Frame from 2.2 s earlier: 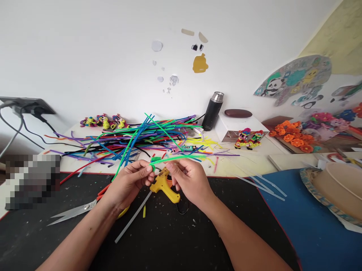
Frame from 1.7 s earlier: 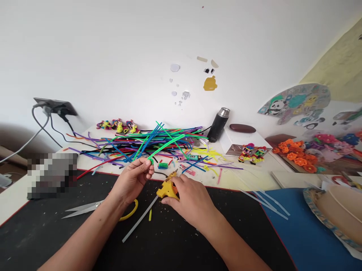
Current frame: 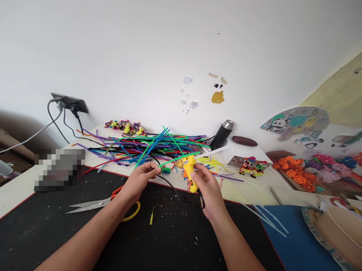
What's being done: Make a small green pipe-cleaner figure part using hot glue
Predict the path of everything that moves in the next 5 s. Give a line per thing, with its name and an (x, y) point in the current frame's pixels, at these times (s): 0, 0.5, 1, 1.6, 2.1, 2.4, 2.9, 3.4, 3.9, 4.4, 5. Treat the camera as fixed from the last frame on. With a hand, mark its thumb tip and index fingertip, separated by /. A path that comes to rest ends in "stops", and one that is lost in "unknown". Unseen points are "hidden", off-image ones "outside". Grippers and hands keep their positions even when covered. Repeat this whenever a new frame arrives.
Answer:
green pipe cleaner with coiled end: (174, 160) (158, 140) (159, 139) (156, 138) (155, 140) (157, 142) (170, 147) (177, 160) (179, 165) stops
yellow hot glue gun: (189, 167) (198, 161) (196, 162) (193, 168) (192, 169) (186, 172) (189, 174) (187, 177) stops
left hand: (165, 168)/(159, 172) (154, 161)/(150, 164) (155, 161)/(151, 165) (156, 161)/(152, 165) (157, 162)/(153, 166) (159, 163)/(155, 167) (159, 163)/(156, 169) (164, 167)/(161, 173) stops
right hand: (190, 170)/(192, 166) (205, 166)/(203, 172) (204, 168)/(199, 174) (202, 167)/(198, 189) (197, 168)/(197, 190) (194, 170)/(181, 180) (190, 173)/(178, 187) (184, 178)/(179, 193) (182, 179)/(181, 200) stops

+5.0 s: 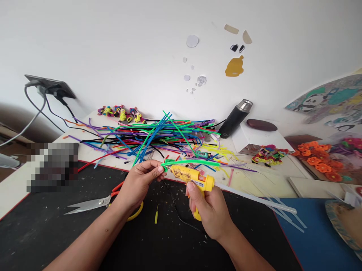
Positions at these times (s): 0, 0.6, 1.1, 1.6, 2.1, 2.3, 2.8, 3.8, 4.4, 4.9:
green pipe cleaner with coiled end: (183, 162) (181, 158) (160, 137) (166, 138) (177, 150) (176, 149) (184, 155) (190, 167) (187, 173) (183, 174)
yellow hot glue gun: (193, 179) (194, 180) (188, 181) (214, 196) (234, 216) (234, 214) (216, 220) (232, 216) stops
left hand: (166, 167)/(163, 171) (165, 166)/(162, 169) (150, 155)/(146, 159) (152, 158)/(150, 160) (161, 164)/(158, 167) (161, 163)/(158, 167) (166, 167)/(162, 175) (173, 176)/(166, 182) (174, 178)/(169, 184) (169, 172)/(165, 178)
right hand: (189, 182)/(189, 203) (188, 182)/(190, 201) (181, 184)/(180, 198) (208, 178)/(195, 192) (230, 193)/(216, 203) (227, 196)/(216, 203) (211, 238)/(218, 256) (213, 187)/(210, 187) (187, 163)/(182, 166) (185, 171)/(178, 171)

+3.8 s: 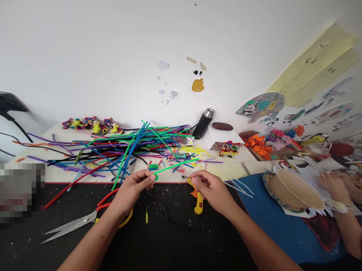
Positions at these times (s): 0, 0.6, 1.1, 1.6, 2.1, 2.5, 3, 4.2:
green pipe cleaner with coiled end: (172, 167) (170, 172) (167, 173) (164, 175) (163, 174) (162, 178) (158, 182) (155, 180)
left hand: (159, 176)/(153, 184) (160, 178)/(156, 185) (155, 174)/(152, 180) (150, 171)/(148, 174) (151, 171)/(149, 173) (148, 170)/(146, 171) (149, 171)/(145, 172) (152, 172)/(150, 174)
right hand: (191, 179)/(189, 180) (169, 163)/(165, 167) (168, 170)/(163, 172) (166, 176)/(160, 176) (166, 177)/(159, 175) (167, 180)/(160, 179) (163, 186)/(156, 183) (156, 179)/(155, 177)

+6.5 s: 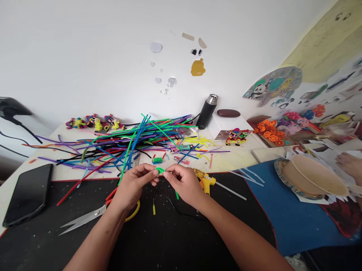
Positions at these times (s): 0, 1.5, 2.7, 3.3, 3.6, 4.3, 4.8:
left hand: (161, 172)/(158, 172) (163, 171)/(160, 173) (165, 177)/(168, 170) (163, 177)/(162, 175) (163, 179)/(160, 179) (163, 173)/(160, 176) (162, 171)/(158, 174)

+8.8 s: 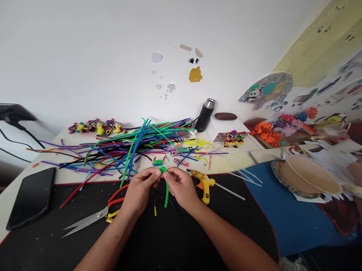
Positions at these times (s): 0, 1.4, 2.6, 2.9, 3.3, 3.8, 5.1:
green pipe cleaner with coiled end: (163, 171) (165, 179) (162, 180) (161, 178) (162, 177) (161, 174) (163, 182)
left hand: (163, 171)/(162, 176) (164, 180)/(165, 175) (164, 181)/(161, 181) (164, 180)/(160, 179) (163, 176)/(160, 176) (163, 173)/(159, 173) (164, 180)/(161, 181)
right hand: (162, 172)/(162, 179) (165, 183)/(172, 192) (165, 182)/(166, 187) (164, 181)/(166, 188) (163, 181)/(165, 189) (161, 176)/(160, 182) (162, 185)/(164, 193)

